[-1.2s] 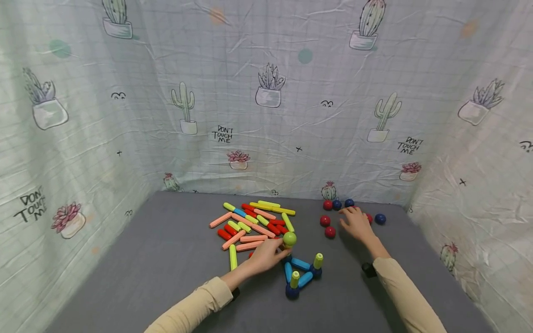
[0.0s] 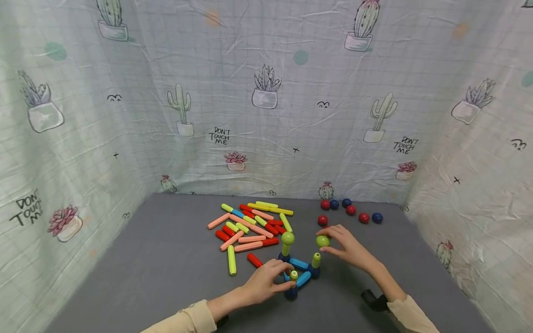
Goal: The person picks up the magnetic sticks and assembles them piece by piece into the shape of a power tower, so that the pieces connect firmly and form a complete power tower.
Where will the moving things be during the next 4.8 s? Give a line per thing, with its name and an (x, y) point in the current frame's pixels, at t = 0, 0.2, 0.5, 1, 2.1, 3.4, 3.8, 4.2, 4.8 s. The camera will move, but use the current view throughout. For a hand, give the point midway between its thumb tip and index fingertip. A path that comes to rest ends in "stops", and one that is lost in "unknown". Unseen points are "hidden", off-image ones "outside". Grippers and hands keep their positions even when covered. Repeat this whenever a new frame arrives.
dark blue magnetic ball: (377, 217) (377, 217) (377, 217) (377, 217) (377, 217) (375, 219) (321, 243) (296, 269) (298, 268)
right hand: (318, 245) (314, 255) (314, 256) (315, 256) (331, 229) (369, 218) (318, 244) (292, 274) (303, 266)

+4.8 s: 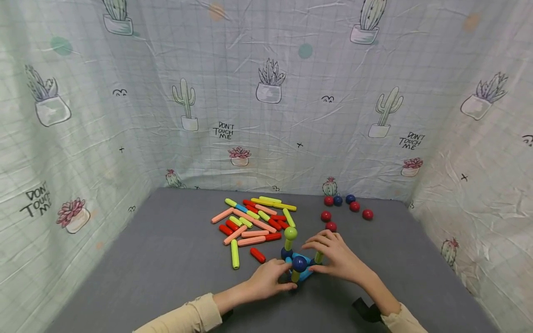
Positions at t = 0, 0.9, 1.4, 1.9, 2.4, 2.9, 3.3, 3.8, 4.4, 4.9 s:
green magnetic ball: (291, 233) (306, 220) stops
dark blue magnetic ball: (300, 264) (290, 240) stops
triangular magnetic tower base: (301, 269) (301, 254) stops
long lime magnetic stick: (235, 254) (235, 254) (236, 255) (234, 246) (291, 253) (303, 246) (305, 250) stops
left hand: (293, 282) (279, 257) (241, 250) (230, 247) (283, 251) (305, 252) (304, 253) (300, 241) (295, 242) (282, 262)
right hand: (305, 261) (315, 252) (315, 251) (316, 253) (317, 253) (319, 252) (320, 251) (320, 251) (318, 252) (312, 221)

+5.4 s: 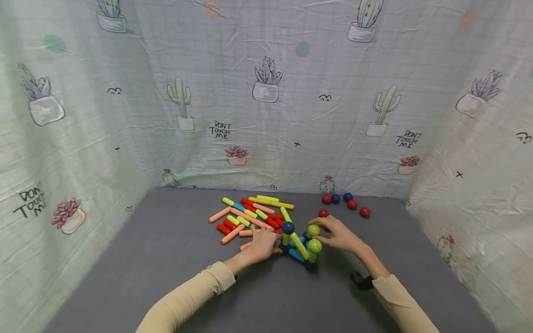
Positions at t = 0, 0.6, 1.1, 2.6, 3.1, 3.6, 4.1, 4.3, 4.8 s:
green magnetic ball: (314, 230) (321, 218) stops
long lime magnetic stick: (286, 216) (286, 216) (286, 216) (283, 204) (294, 203) (301, 209) (304, 223) stops
left hand: (282, 247) (279, 234) (267, 218) (284, 206) (296, 202) (300, 205) (303, 216) stops
right hand: (310, 232) (316, 218) stops

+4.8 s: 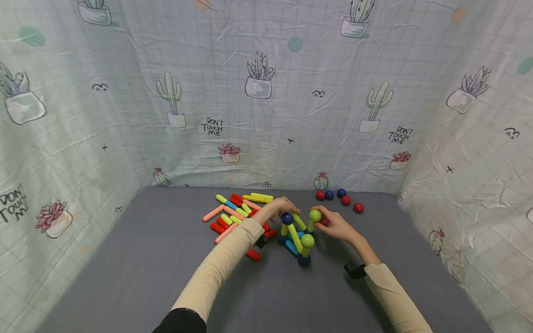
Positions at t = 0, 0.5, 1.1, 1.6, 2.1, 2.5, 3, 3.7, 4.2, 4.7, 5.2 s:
green magnetic ball: (315, 216) (315, 216) (314, 217) (314, 217) (314, 217) (316, 221) (313, 236) stops
green magnetic ball: (307, 240) (307, 240) (307, 240) (307, 240) (307, 240) (301, 241) (280, 229) stops
dark blue magnetic ball: (286, 218) (286, 218) (285, 221) (285, 221) (285, 220) (288, 216) (300, 212) stops
long lime magnetic stick: (299, 221) (299, 223) (299, 224) (298, 227) (298, 227) (301, 227) (304, 232) stops
left hand: (299, 213) (297, 215) (292, 219) (291, 220) (285, 218) (285, 215) (291, 211) (262, 199) (260, 204) (261, 208) (263, 208)
right hand: (312, 218) (311, 219) (311, 220) (311, 219) (309, 221) (313, 227) (309, 247) stops

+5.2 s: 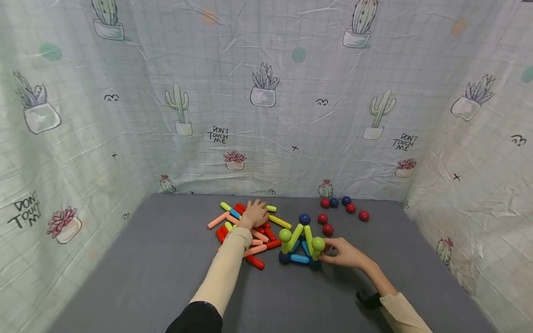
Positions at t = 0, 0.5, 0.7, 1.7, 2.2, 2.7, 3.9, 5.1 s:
green magnetic ball: (318, 243) (318, 244) (318, 244) (321, 243) (323, 244) (322, 243) (321, 242) (299, 253)
dark blue magnetic ball: (304, 219) (304, 219) (304, 219) (304, 219) (304, 219) (304, 219) (304, 219) (316, 232)
long lime magnetic stick: (269, 208) (268, 196) (268, 194) (292, 231) (304, 250) (304, 249) (302, 250) (290, 250)
left hand: (267, 214) (264, 207) (267, 203) (304, 251) (298, 236) (293, 242) (282, 270) (281, 264)

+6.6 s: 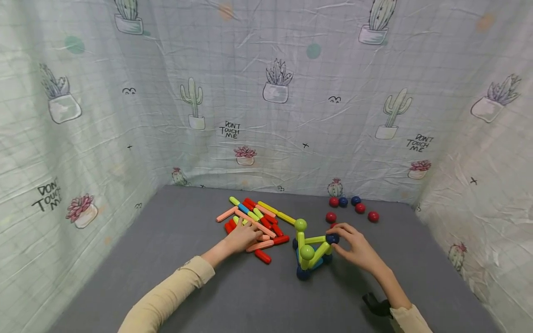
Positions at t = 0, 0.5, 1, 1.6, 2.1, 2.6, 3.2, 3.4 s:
short red magnetic stick: (281, 240) (284, 239) (287, 237) (294, 226) (290, 223) (291, 220) (325, 244) (325, 241)
left hand: (261, 238) (278, 243) (279, 238) (291, 229) (295, 229) (297, 227) (328, 243) (326, 242)

